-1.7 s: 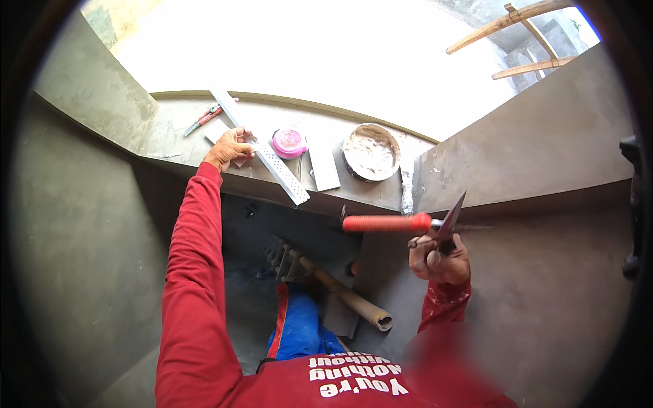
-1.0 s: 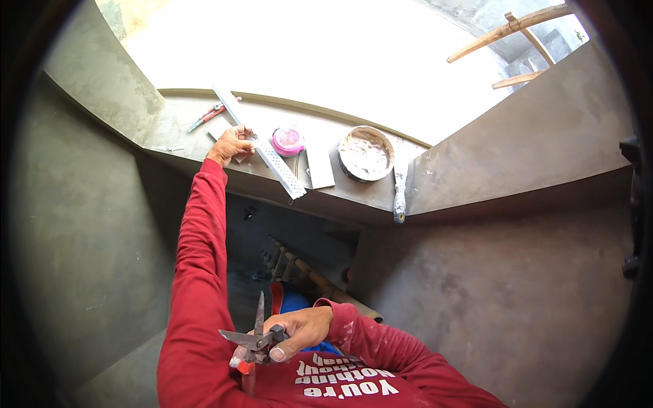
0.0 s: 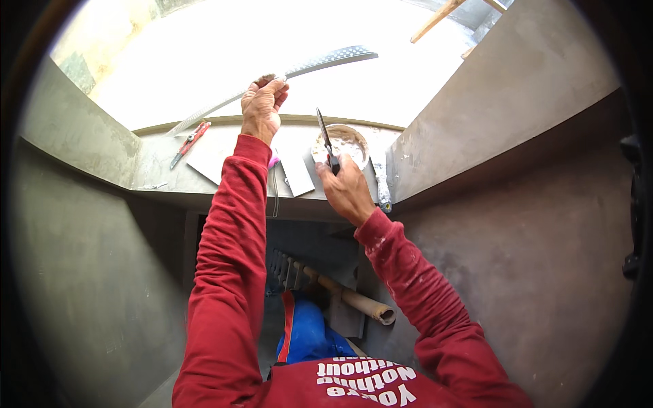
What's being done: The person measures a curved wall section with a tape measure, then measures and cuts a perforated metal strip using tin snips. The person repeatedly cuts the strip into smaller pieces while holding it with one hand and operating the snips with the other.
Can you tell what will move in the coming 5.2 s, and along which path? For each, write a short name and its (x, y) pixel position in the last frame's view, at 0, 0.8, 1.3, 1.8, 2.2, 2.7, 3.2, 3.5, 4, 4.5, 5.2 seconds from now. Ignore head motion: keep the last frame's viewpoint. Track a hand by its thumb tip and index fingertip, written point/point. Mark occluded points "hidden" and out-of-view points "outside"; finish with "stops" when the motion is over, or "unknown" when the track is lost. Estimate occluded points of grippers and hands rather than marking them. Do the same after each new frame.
long perforated metal strip: (267, 84) (305, 95) (308, 98) (309, 98) (306, 94) (323, 85) (268, 78) (262, 59) (270, 49) (277, 49) (283, 55)
red-handled tin snips: (331, 153) (343, 131) (342, 129) (343, 128) (346, 124) (349, 124) (359, 108) (358, 85) (364, 80) (372, 79) (378, 78)
left hand: (282, 80)/(271, 78) (338, 92)/(325, 86) (340, 95)/(328, 89) (341, 94)/(330, 87) (332, 90)/(328, 84) (335, 81)/(326, 85) (339, 66)/(331, 62) (336, 44)/(327, 44) (341, 39)/(331, 34) (350, 40)/(341, 35) (357, 42)/(353, 40)
right hand: (319, 164)/(332, 168) (334, 137)/(342, 146) (330, 142)/(344, 142) (330, 137)/(346, 140) (339, 134)/(349, 139) (341, 134)/(351, 137) (350, 120)/(359, 126) (349, 94)/(358, 106) (352, 94)/(355, 108) (363, 90)/(363, 104) (368, 87)/(371, 99)

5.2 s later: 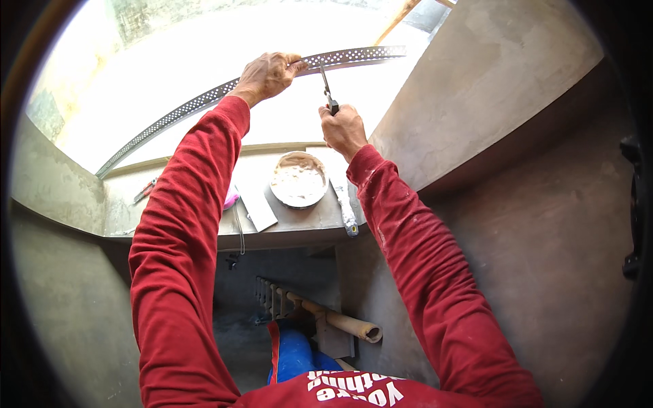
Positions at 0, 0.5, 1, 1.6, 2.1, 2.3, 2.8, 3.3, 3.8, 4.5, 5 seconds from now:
long perforated metal strip: (231, 88) (228, 89) (226, 89) (249, 84) (246, 82) (247, 83) (242, 88) (244, 90) (242, 94) (208, 97) (185, 184)
red-handled tin snips: (330, 98) (330, 99) (331, 103) (329, 98) (329, 92) (331, 93) (327, 92) (328, 91) (333, 95) (369, 184) (360, 235)
short perforated metal strip offcut: hidden hidden hidden hidden hidden hidden hidden (356, 57) (348, 85) (328, 162) (328, 162)
left hand: (303, 64)/(301, 62) (303, 65)/(299, 64) (305, 68)/(300, 66) (305, 65)/(302, 66) (305, 62)/(301, 61) (306, 62)/(301, 61) (301, 65)/(297, 68) (305, 68)/(301, 75) (298, 73)/(294, 74) (316, 91)/(322, 86) (331, 309)/(325, 308)
right hand: (320, 110)/(324, 121) (321, 109)/(329, 120) (322, 111)/(332, 123) (320, 103)/(328, 124) (320, 102)/(326, 117) (321, 99)/(330, 114) (318, 101)/(327, 115) (319, 98)/(327, 110) (320, 104)/(324, 122) (348, 194)/(341, 185) (336, 252)/(334, 244)

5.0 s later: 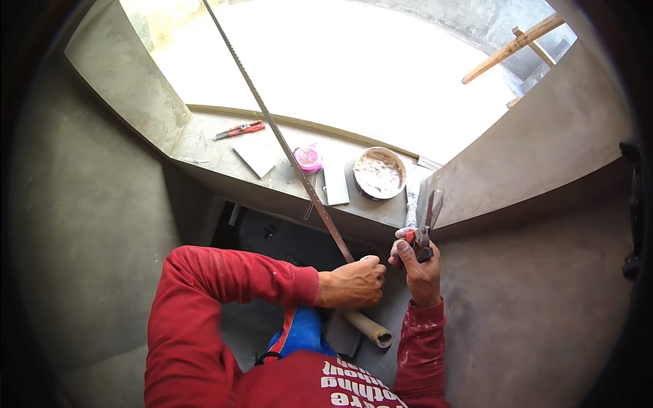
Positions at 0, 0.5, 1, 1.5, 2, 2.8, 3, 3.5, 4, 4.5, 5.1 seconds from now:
long perforated metal strip: (281, 138) (293, 146) (319, 124) (308, 106) (257, 123) (341, 239) (343, 245) (343, 250) (343, 251) (347, 252) (349, 256)
red-handled tin snips: (423, 235) (342, 222) (352, 236) (343, 250) (342, 247) (389, 254) (388, 255) (390, 253) (389, 254) (392, 251) (394, 251)
left hand: (366, 295)/(362, 292) (359, 321)/(359, 316) (355, 318)/(357, 312) (248, 84)/(254, 70) (265, 53)/(277, 66) (335, 248)/(343, 247) (341, 254)/(347, 253) (341, 259)/(345, 257) (340, 260)/(344, 258) (344, 263)/(348, 260) (347, 266)/(352, 264)
right hand: (399, 241)/(398, 236) (329, 238)/(338, 230) (342, 238)/(347, 231) (333, 250)/(340, 244) (331, 247)/(340, 241) (374, 263)/(384, 260) (373, 261)/(384, 259) (377, 260)/(387, 259) (376, 260)/(386, 257) (379, 258)/(387, 260) (382, 256)/(390, 259)

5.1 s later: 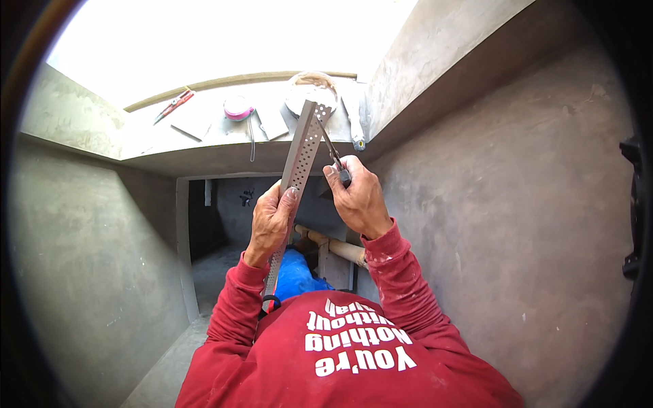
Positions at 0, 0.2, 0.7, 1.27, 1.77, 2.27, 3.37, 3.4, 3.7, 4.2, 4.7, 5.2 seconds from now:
long perforated metal strip: (294, 178) (296, 180) (305, 180) (311, 176) (312, 179) (311, 182) (305, 199) stops
red-handled tin snips: (338, 161) (338, 163) (341, 160) (344, 160) (345, 162) (343, 160) (351, 158) stops
left hand: (293, 188)/(301, 187) (294, 190)/(302, 191) (306, 163)/(306, 174) (311, 163)/(313, 174) (310, 163)/(317, 173) (314, 142)/(310, 152) (320, 141)/(322, 161) (320, 141)/(322, 162) (321, 142)/(322, 159) (323, 146)/(325, 165) (325, 148)/(327, 166) (320, 146)/(324, 165)
right hand: (325, 168)/(338, 171) (326, 170)/(337, 174) (328, 166)/(338, 171) (332, 163)/(341, 173) (332, 164)/(340, 172) (331, 166)/(338, 173) (336, 160)/(347, 168) (337, 160)/(348, 168) (338, 161)/(350, 169) (340, 161)/(351, 167) (340, 161)/(352, 169) (336, 167)/(346, 174)

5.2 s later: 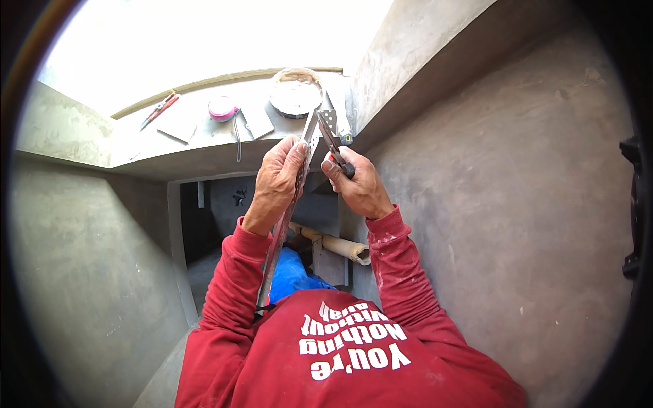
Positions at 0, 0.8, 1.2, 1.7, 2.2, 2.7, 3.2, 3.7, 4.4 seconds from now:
long perforated metal strip: (291, 202) (298, 204) (296, 206) (277, 195) (226, 167) (233, 178) (253, 190) (259, 191) (260, 192)
red-handled tin snips: (337, 155) (337, 152) (335, 152) (316, 128) (334, 46) (339, 53) (317, 142) (306, 152) (308, 153)
left hand: (303, 143)/(309, 162) (312, 150)/(313, 170) (310, 152)/(314, 169) (289, 127)/(296, 145) (243, 97)/(250, 111) (249, 123)/(255, 136) (262, 137)/(265, 149) (264, 143)/(265, 154) (260, 146)/(264, 158)
right hand: (322, 164)/(332, 170) (325, 160)/(333, 159) (322, 159)/(329, 161) (302, 133)/(313, 137) (311, 45)/(307, 62) (318, 62)/(317, 75) (301, 156)/(300, 158) (295, 170)/(294, 167) (298, 172)/(298, 167)

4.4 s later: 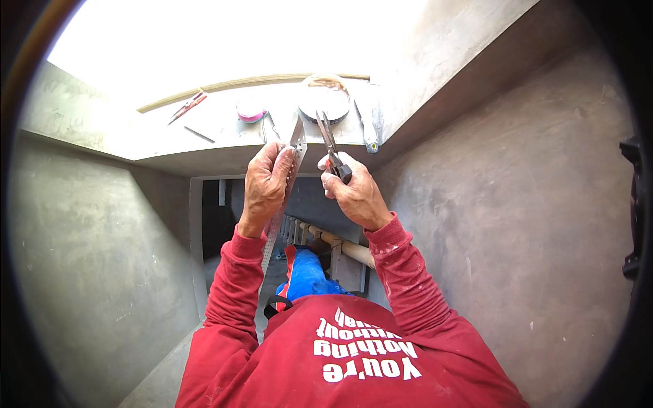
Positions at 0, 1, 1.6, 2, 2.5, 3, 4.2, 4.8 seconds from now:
long perforated metal strip: (286, 194) (286, 185) (289, 178) (290, 178) (292, 177) (291, 182) (289, 204) (293, 205)
left hand: (289, 149)/(292, 162) (286, 148)/(285, 156) (289, 148)/(283, 160) (290, 148)/(284, 159) (291, 148)/(285, 159) (291, 147)/(290, 159) (299, 149)/(306, 166) (304, 152)/(308, 170)
right hand: (324, 177)/(325, 172) (324, 177)/(330, 178) (330, 177)/(342, 173) (327, 178)/(340, 176) (327, 175)/(340, 176) (325, 171)/(341, 174) (323, 172)/(335, 175) (323, 172)/(336, 178)

